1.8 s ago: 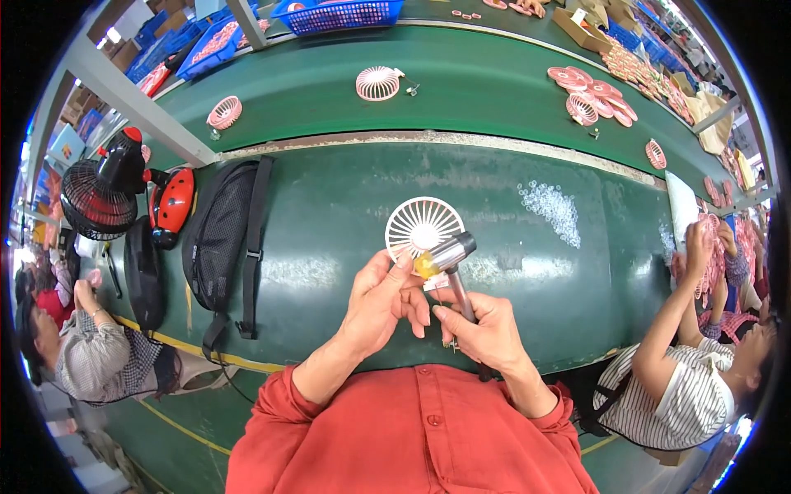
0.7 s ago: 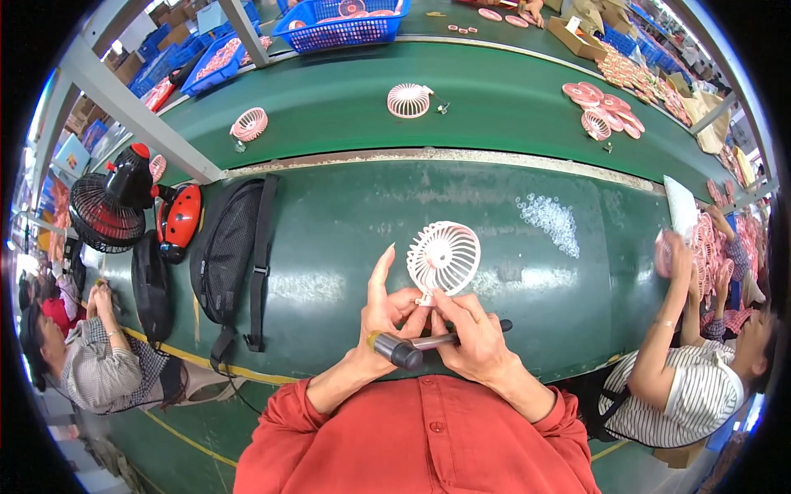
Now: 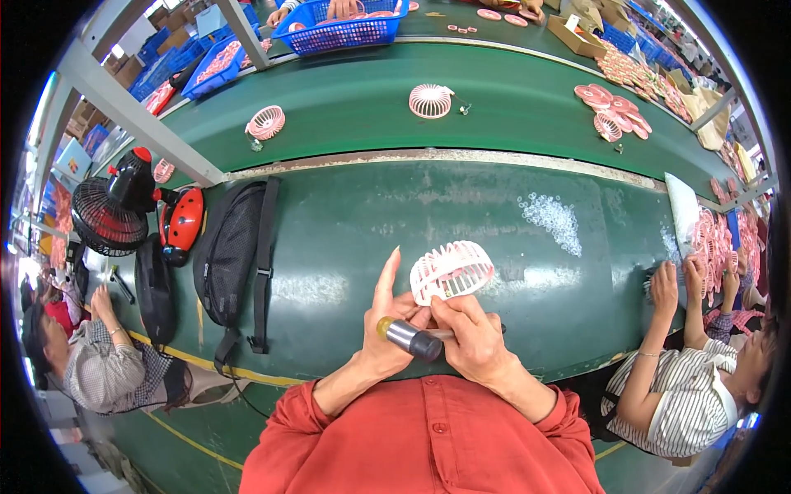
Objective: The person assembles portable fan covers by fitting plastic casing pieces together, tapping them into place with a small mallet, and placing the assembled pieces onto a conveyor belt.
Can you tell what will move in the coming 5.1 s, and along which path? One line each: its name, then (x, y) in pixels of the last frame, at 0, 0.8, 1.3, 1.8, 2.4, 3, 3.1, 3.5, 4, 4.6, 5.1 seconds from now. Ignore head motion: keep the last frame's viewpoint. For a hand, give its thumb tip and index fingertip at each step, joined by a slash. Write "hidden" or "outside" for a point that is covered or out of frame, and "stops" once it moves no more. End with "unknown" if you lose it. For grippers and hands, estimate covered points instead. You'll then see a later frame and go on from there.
small mallet with yellow and black head: (442, 336) (458, 295) (464, 293) (436, 305) (494, 261) (490, 298) (509, 276) (540, 229) (536, 237) (497, 287) (496, 288)
pink round fan cover: (451, 272) (429, 245) (438, 250) (436, 262) (443, 290) (435, 284) (433, 287) (429, 290) (429, 290) (443, 307) (442, 306)
left hand: (430, 311)/(387, 254) (416, 282)/(398, 249) (421, 286)/(398, 248) (425, 284)/(414, 262) (447, 319)/(451, 295) (437, 316)/(445, 291) (432, 319)/(440, 294) (425, 317)/(430, 298) (444, 314)/(430, 267) (444, 332)/(443, 274) (445, 334)/(440, 274)
right hand: (445, 321)/(435, 303) (442, 311)/(446, 285) (454, 309)/(452, 302) (441, 308)/(433, 289) (472, 264)/(481, 277) (499, 297)/(500, 283) (509, 279)/(508, 277) (533, 225)/(536, 224) (526, 240)/(531, 237) (485, 273)/(472, 282) (478, 287)/(465, 285)

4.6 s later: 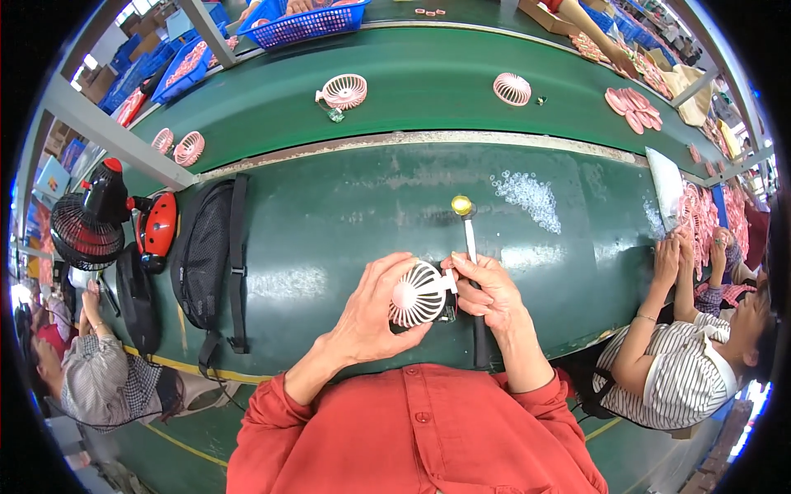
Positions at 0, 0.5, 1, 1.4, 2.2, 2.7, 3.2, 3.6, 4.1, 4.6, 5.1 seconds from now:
small mallet with yellow and black head: (473, 269) (472, 270) (475, 265) (484, 257) (447, 281) (456, 256) (477, 253) (467, 246) (469, 231) (454, 221) (446, 211)
pink round fan cover: (415, 294) (413, 293) (404, 284) (377, 262) (440, 75) stops
pink round fan cover: (189, 148) (189, 148) (189, 148) (189, 148) (234, 138) (365, 232) (432, 281) (430, 279) (434, 264) (432, 260) (426, 257)
left hand: (421, 319)/(414, 260) (422, 321)/(412, 260) (415, 315)/(403, 256) (402, 262)/(390, 235) (244, 148)/(240, 149) (418, 253)/(398, 260) (376, 276)/(366, 252) (403, 292)/(414, 290) (409, 281)/(430, 296) (427, 283)/(441, 292) (429, 280)/(444, 288)
right hand: (460, 256)/(447, 266) (452, 271)/(439, 269) (443, 276)/(438, 266) (455, 259)/(455, 258) (430, 284)/(423, 287) (435, 250)/(427, 245) (470, 245)/(461, 271) (455, 236)/(452, 266) (457, 221)/(457, 251) (438, 219)/(446, 246) (420, 216)/(427, 229)

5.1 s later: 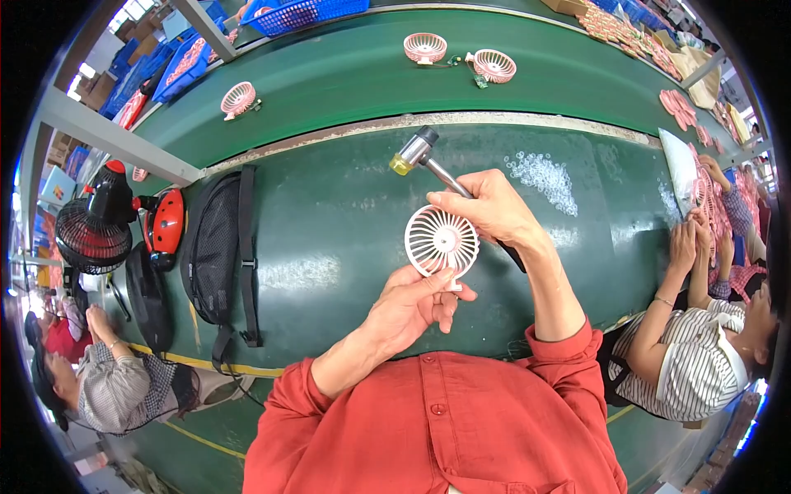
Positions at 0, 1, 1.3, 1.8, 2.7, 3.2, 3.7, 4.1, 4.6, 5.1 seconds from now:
small mallet with yellow and black head: (460, 194) (486, 255) (488, 236) (478, 228) (483, 233) stops
pink round fan cover: (441, 242) (418, 233) (417, 237) (412, 248) (406, 245) (408, 246) (410, 247) (404, 249) stops
left hand: (444, 266)/(461, 274) (430, 262)/(429, 246) (414, 268)/(413, 250) (390, 285)/(385, 275) (410, 264)/(408, 245) (399, 263)/(404, 245) (404, 265)/(407, 245) (409, 276)/(406, 248) (405, 284)/(411, 253) (420, 292)/(423, 267)
right hand: (433, 199)/(441, 213) (469, 258)/(461, 253) (480, 241)/(483, 228) (482, 243)/(480, 228) (446, 295)/(449, 285) (435, 296)/(423, 270) (433, 294)/(425, 268) (433, 294)/(426, 276) (437, 302)/(436, 290) (439, 302)/(441, 298)

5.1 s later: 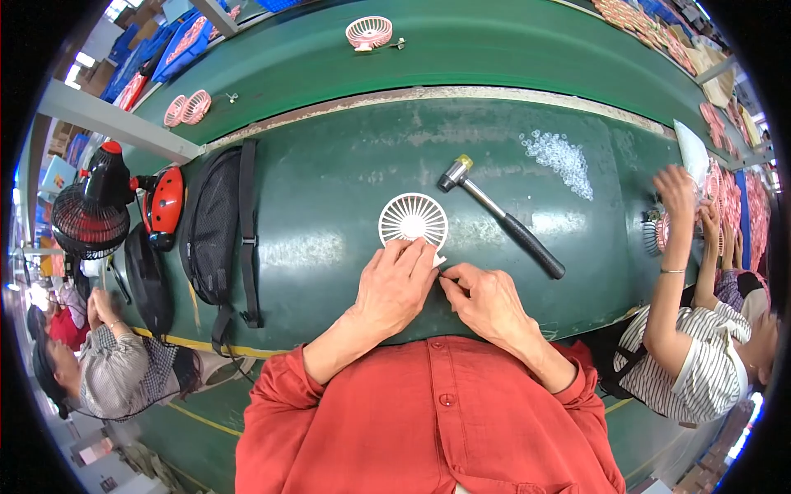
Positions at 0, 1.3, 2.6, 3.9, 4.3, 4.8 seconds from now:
small mallet with yellow and black head: (498, 214) (498, 214) (498, 214) (528, 225) (536, 218) (536, 166)
pink round fan cover: (413, 226) (428, 242) (438, 248) (418, 248) (415, 253) (411, 260)
pink round fan cover: (196, 106) (196, 106) (252, 82) (308, 166) stops
left hand: (429, 272)/(433, 246) (438, 279)/(437, 260) (283, 88)/(269, 88) (423, 282)/(429, 257) (418, 287)/(424, 264) (404, 291)/(405, 269)
right hand: (449, 283)/(451, 279) (450, 276)/(444, 257) (460, 220)/(464, 226) (521, 240)/(521, 221) (521, 217)/(530, 227) (530, 163)/(535, 161)

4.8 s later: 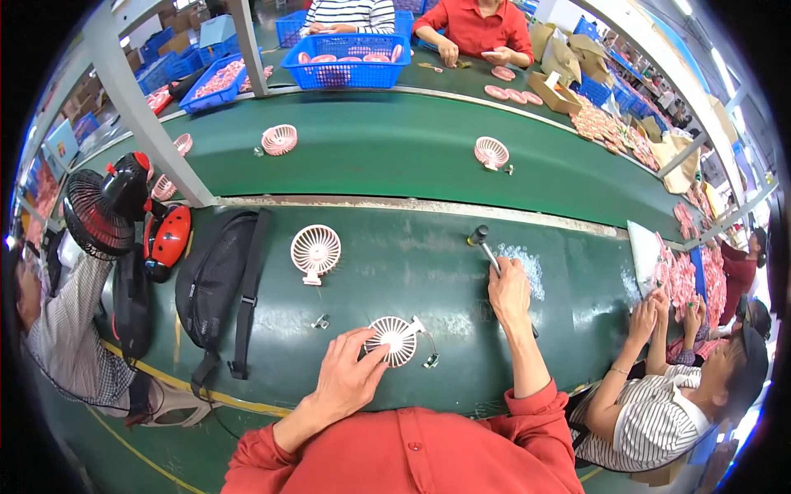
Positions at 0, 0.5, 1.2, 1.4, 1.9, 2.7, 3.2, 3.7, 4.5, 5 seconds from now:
small mallet with yellow and black head: (499, 272) (508, 277) (462, 323) (461, 323) (463, 326) (464, 326) (470, 331) (474, 332) (469, 339) (474, 339)
pink round fan cover: (391, 341) (393, 340) (421, 349) (419, 350) (423, 350) (423, 350) (422, 346) (422, 352) (418, 341) (422, 346)
left hand: (383, 366)/(387, 347) (407, 359)/(386, 318) (423, 371)/(420, 319) (424, 371)/(419, 317) (426, 371)/(422, 319) (425, 372)/(424, 319) (426, 368)/(419, 315) (427, 371)/(421, 316) (423, 356)/(410, 307) (424, 347)/(410, 316)
right hand: (495, 269)/(499, 267) (502, 274)/(507, 275) (450, 317)/(439, 323) (447, 320)/(436, 327) (451, 322)/(439, 328) (451, 322)/(439, 330) (451, 332)/(437, 328) (447, 342)/(443, 331) (442, 343)/(441, 345) (452, 339)/(447, 335)

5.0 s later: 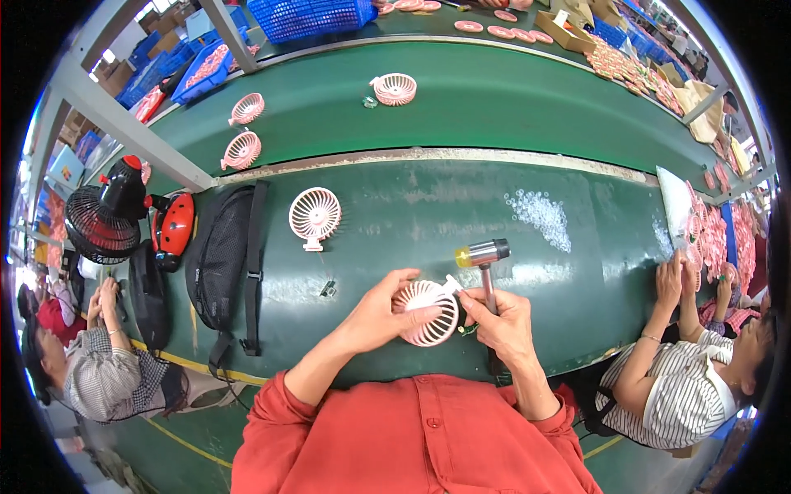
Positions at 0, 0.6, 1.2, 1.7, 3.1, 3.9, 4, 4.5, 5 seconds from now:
small mallet with yellow and black head: (489, 300) (563, 316) (548, 285) (505, 278) (467, 308) (443, 327) (440, 327) (491, 269) (513, 278)
pink round fan cover: (425, 312) (382, 101) (382, 101) (382, 101) hidden hidden hidden hidden hidden
pink round fan cover: (242, 151) (242, 151) (293, 147) (449, 275) (412, 267) (427, 281) (429, 289) (436, 304) (432, 302)
left hand: (433, 311)/(420, 277) (370, 165)/(354, 141) (340, 181)/(322, 155) (434, 324)/(427, 274) (413, 285)/(432, 287) (417, 294)/(428, 303) (416, 292)/(430, 310) (432, 332)/(433, 310) (439, 325)/(445, 304)
right hand: (465, 300)/(460, 296) (556, 283)/(538, 290) (524, 263)/(507, 268) (491, 268)/(482, 276) (436, 324)/(438, 306) (439, 331)/(434, 309) (439, 331)/(432, 311) (460, 272)/(460, 278) (508, 288)/(510, 266)

